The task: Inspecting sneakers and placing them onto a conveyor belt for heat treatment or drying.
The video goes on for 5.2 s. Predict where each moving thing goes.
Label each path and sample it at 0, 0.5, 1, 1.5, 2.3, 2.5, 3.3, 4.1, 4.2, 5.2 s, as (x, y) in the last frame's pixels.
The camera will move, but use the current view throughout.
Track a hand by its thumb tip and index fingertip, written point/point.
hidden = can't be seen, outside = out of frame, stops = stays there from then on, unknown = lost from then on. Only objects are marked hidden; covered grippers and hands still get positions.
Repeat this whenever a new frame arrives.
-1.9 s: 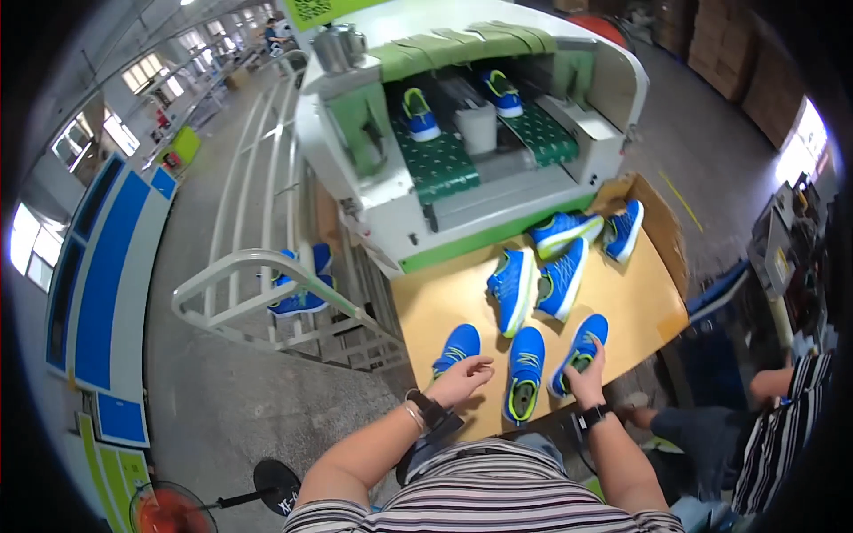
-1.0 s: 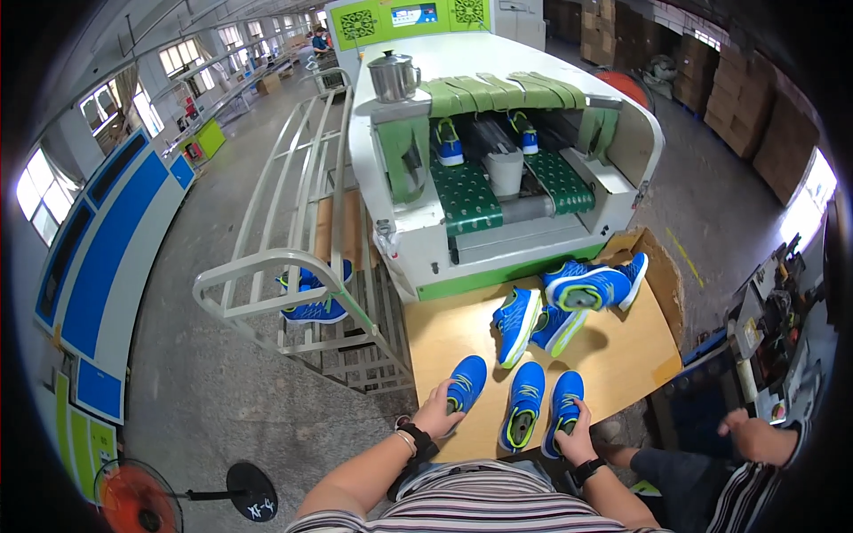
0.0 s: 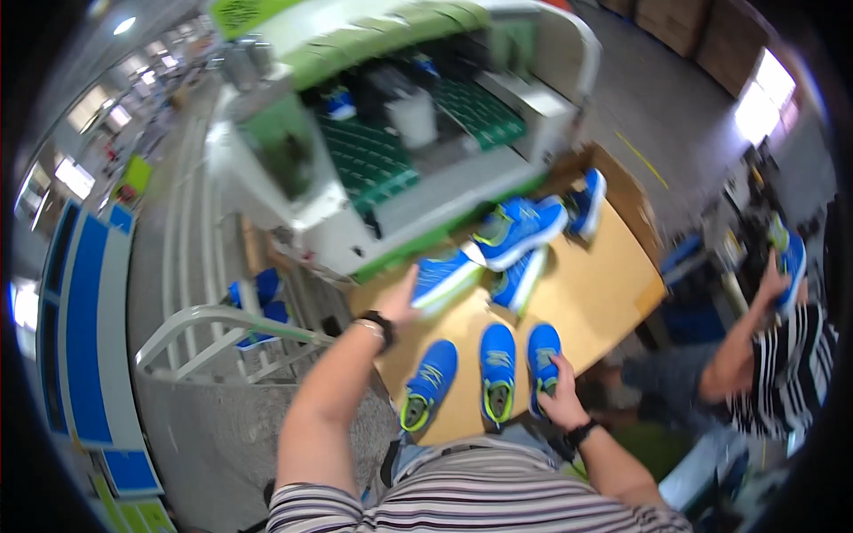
blue sneaker with lime trim: (544, 366) (542, 366) (546, 366) (516, 134) (439, 84) stops
blue sneaker with lime trim: (446, 277) (427, 297) stops
blue sneaker with lime trim: (522, 231) (525, 223) (491, 242) (400, 172) (367, 122) stops
blue sneaker with lime trim: hidden hidden hidden hidden (487, 234) (498, 223) (556, 359) (542, 357) (541, 359) (552, 363)
left hand: (420, 313)/(411, 269) (514, 251)/(489, 208) (503, 250)/(496, 234) (415, 190)/(378, 160) (419, 361)/(414, 342) (412, 387)/(404, 367) (322, 460)/(319, 442) (345, 445)/(346, 428) (351, 439)/(354, 422) (496, 286)/(473, 266)
right hand: (541, 396)/(553, 359) (540, 398)/(553, 361) (563, 378)/(581, 349) (548, 145)/(562, 115) (487, 191)/(510, 181) (486, 204)/(512, 178) (536, 394)/(568, 366) (530, 386)/(565, 364) (530, 386)/(565, 363) (554, 391)/(581, 363)

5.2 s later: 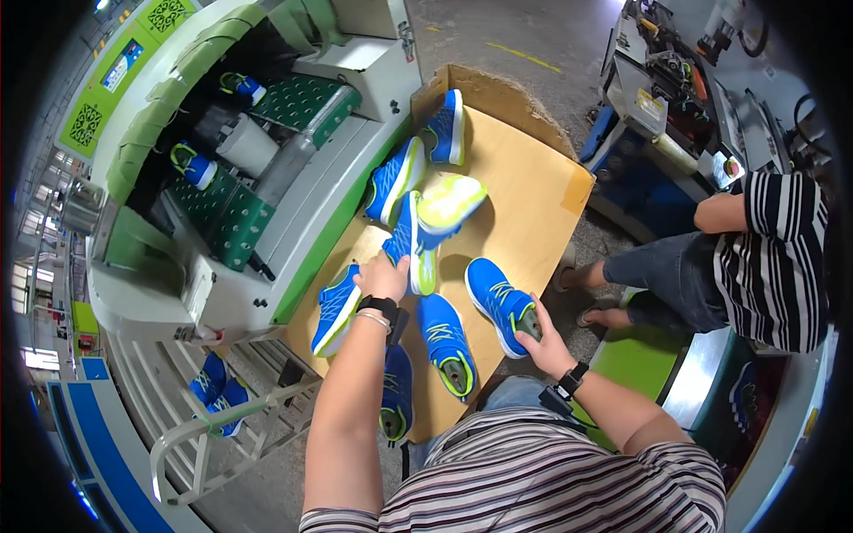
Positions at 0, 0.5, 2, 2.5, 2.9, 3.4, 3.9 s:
blue sneaker with lime trim: (396, 393) (396, 393) (394, 374) (392, 383) stops
blue sneaker with lime trim: (446, 346) (446, 346) (446, 346) (446, 346) (446, 346) (437, 338) (441, 324)
blue sneaker with lime trim: (407, 243) (440, 236) (200, 191) stops
blue sneaker with lime trim: (504, 306) (541, 298) (288, 99) stops
blue sneaker with lime trim: (449, 209) (449, 209) (541, 222) (513, 285) (485, 319) (331, 364) (229, 233)
left hand: (408, 260)/(378, 252) (436, 254)/(421, 252) (406, 387)/(374, 359) (406, 405)/(365, 378) (394, 394)/(361, 377) (314, 395)/(347, 357) (227, 248)/(257, 226)
right hand: (516, 337)/(531, 296) (559, 317)/(570, 296) (531, 244)/(557, 212) (516, 316)/(533, 276) (503, 336)/(508, 297) (444, 395)/(438, 328) (468, 327)/(463, 295)

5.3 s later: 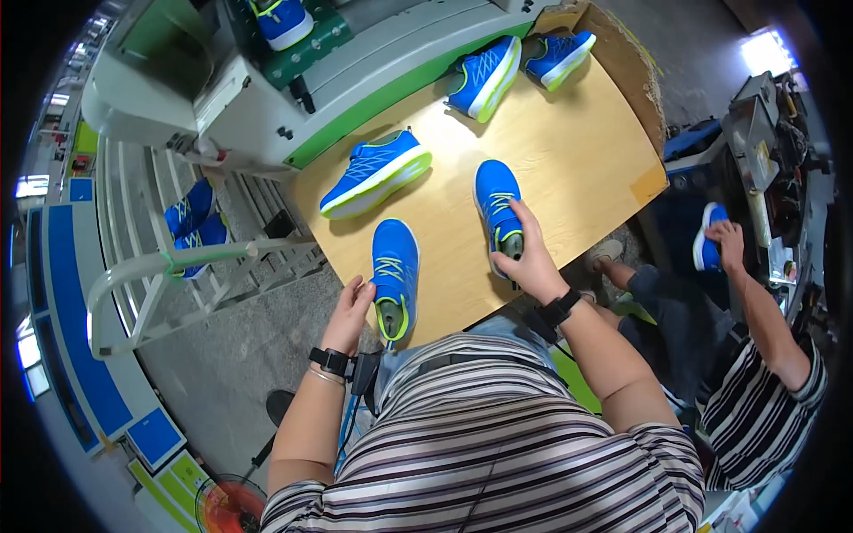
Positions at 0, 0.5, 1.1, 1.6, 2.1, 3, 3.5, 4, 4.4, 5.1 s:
blue sneaker with lime trim: (376, 175) (376, 175) (355, 260) (372, 248) (391, 243) stops
blue sneaker with lime trim: (485, 79) (485, 79) (485, 79) (485, 79) (485, 79) (485, 79) (485, 79) (485, 79) (485, 83) (507, 128)
blue sneaker with lime trim: (500, 213) (507, 221) (508, 218) (508, 218) (508, 218) (537, 84) outside stops
blue sneaker with lime trim: hidden (516, 127) (516, 127) (507, 117) (398, 152) (304, 1) outside stops
blue sneaker with lime trim: hidden hidden hidden hidden hidden (556, 19) (556, 19) (552, 196) (553, 206) (554, 204)
left hand: (372, 285)/(361, 278) (434, 225)/(427, 213) (352, 295)/(324, 248) (393, 266)/(358, 245) (420, 206)/(389, 160) (335, 32)/(268, 23) (347, 280)/(326, 251) (380, 236)/(366, 204) (434, 94)/(428, 124) (484, 150)/(487, 142)
right hand: (502, 250)/(513, 202) (507, 257)/(526, 214) (547, 204)/(551, 200) (506, 117)/(534, 126) (470, 242)/(469, 193) (574, 136)/(583, 94) outside (572, 207)/(561, 176) (524, 249)/(561, 222) (525, 247)/(569, 222)

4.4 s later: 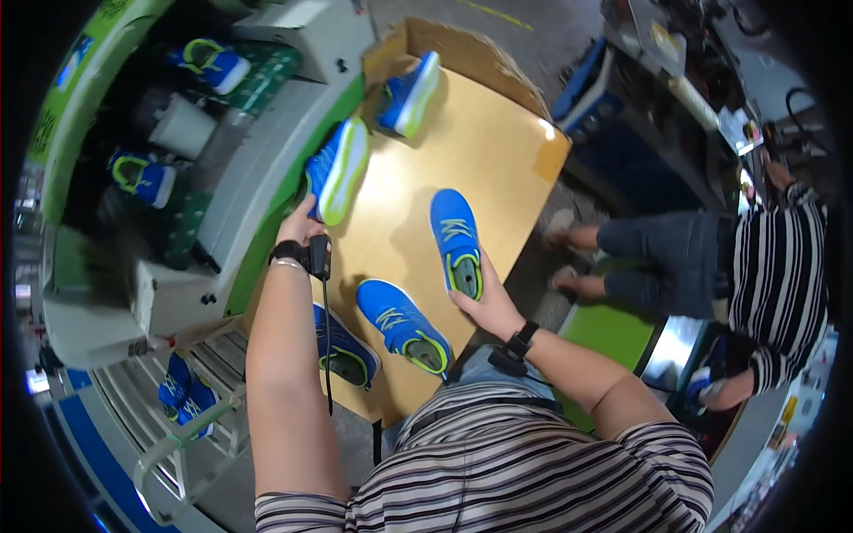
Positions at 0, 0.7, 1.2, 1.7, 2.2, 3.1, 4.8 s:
blue sneaker with lime trim: (343, 349) (343, 349) (343, 349) (343, 349) (333, 344) (330, 344) (324, 343)
blue sneaker with lime trim: (336, 169) (357, 215) (130, 235) (107, 228) stops
blue sneaker with lime trim: (408, 96) (408, 96) (408, 96) (408, 96) (408, 96) (408, 96) (402, 238)
blue sneaker with lime trim: (457, 243) (454, 243) (197, 89) (155, 99) stops
blue sneaker with lime trim: hidden hidden hidden hidden (235, 219) (235, 219) (160, 232)
left hand: (312, 194)/(322, 220) (366, 232)/(373, 216) (177, 216)/(148, 228) (176, 243)/(152, 234) (353, 352)/(312, 339) (346, 347)/(307, 333) (180, 231)/(166, 222)
right hand: (454, 292)/(479, 246) (455, 290)/(486, 244) (255, 95)/(276, 46) (235, 179)/(233, 117) (394, 305)/(385, 264) (348, 233)/(333, 193) (424, 277)/(430, 234)

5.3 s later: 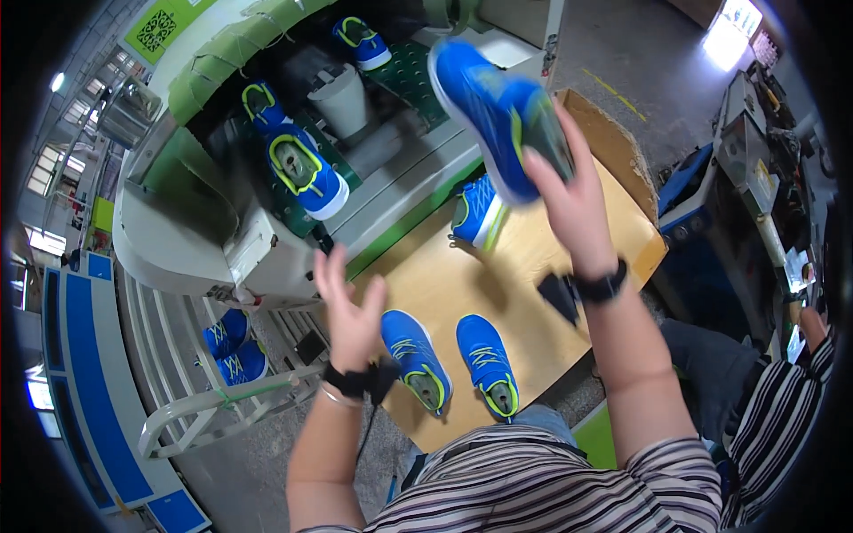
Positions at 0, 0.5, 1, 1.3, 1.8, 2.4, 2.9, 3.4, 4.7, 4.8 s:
blue sneaker with lime trim: (488, 365) (488, 365) (488, 365) (488, 365) (486, 365) (499, 332) (427, 72) (408, 77) stops
blue sneaker with lime trim: (496, 120) (419, 90) (419, 90) (419, 90) (419, 90) (419, 90) (419, 90) (419, 90) hidden hidden
blue sneaker with lime trim: (480, 213) (480, 197) (529, 291) (524, 292) (372, 251) (327, 180) (320, 175) (267, 111) stops
blue sneaker with lime trim: hidden hidden hidden hidden hidden hidden (488, 210) (510, 233) (351, 380) (355, 384)
left hand: (376, 281)/(336, 248) (388, 401)/(375, 383) (483, 335)/(462, 305) (543, 328)/(499, 296) (378, 281)/(361, 250) (353, 173)/(288, 187) (340, 162)/(274, 156) (385, 335)/(338, 306) (390, 394)/(341, 367) (388, 395)/(338, 371)
right hand: (527, 168)/(548, 121) (451, 243)/(459, 187) (531, 342)/(555, 295) (541, 389)/(551, 358) (492, 413)/(502, 353) (526, 344)/(537, 301) (435, 81)/(447, 43) (504, 247)/(509, 209) (422, 394)/(422, 337) (416, 393)/(414, 338)

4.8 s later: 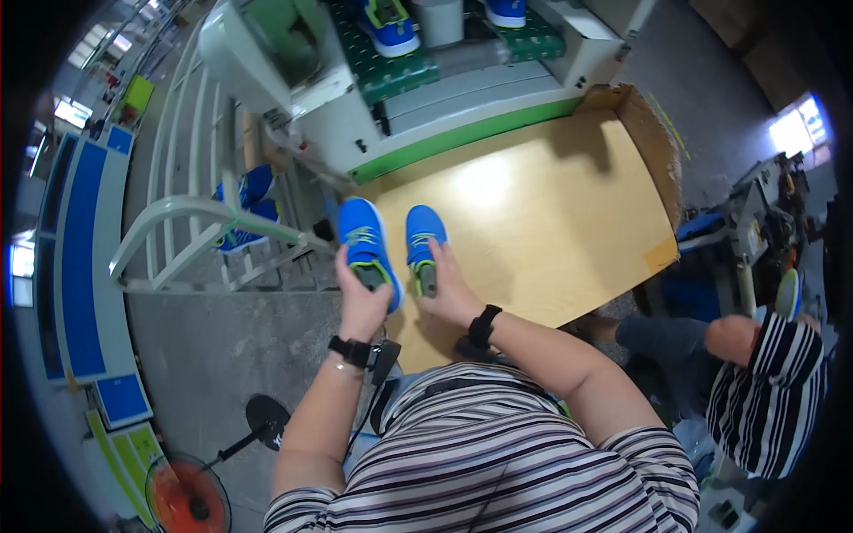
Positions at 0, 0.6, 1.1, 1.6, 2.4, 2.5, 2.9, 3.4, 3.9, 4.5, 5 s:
blue sneaker with lime trim: (426, 251) (471, 243) (518, 19) outside stops
blue sneaker with lime trim: (368, 253) (403, 237) (400, 44) (396, 40) (352, 28) stops
blue sneaker with lime trim: hidden (545, 150) (545, 150) (545, 150) (481, 269) (479, 291) (483, 287) stops
left hand: (391, 283)/(348, 247) (404, 261)/(383, 228) (425, 80)/(373, 48) (412, 46)/(354, 37) (431, 309)/(418, 246) (426, 315)/(419, 248) (417, 314)/(415, 243) (425, 292)/(418, 230) (426, 288)/(419, 225) (426, 286)/(420, 231) (409, 312)/(420, 245)
right hand: (417, 295)/(434, 238) (494, 264)/(510, 233) (538, 37)/(558, 14) (574, 69)/(575, 69) (479, 285)/(482, 272) (476, 310)/(477, 295) (482, 322)/(506, 304) (453, 447)/(455, 447) (459, 442)/(461, 440) (450, 437)/(452, 438) (449, 444)/(457, 444)

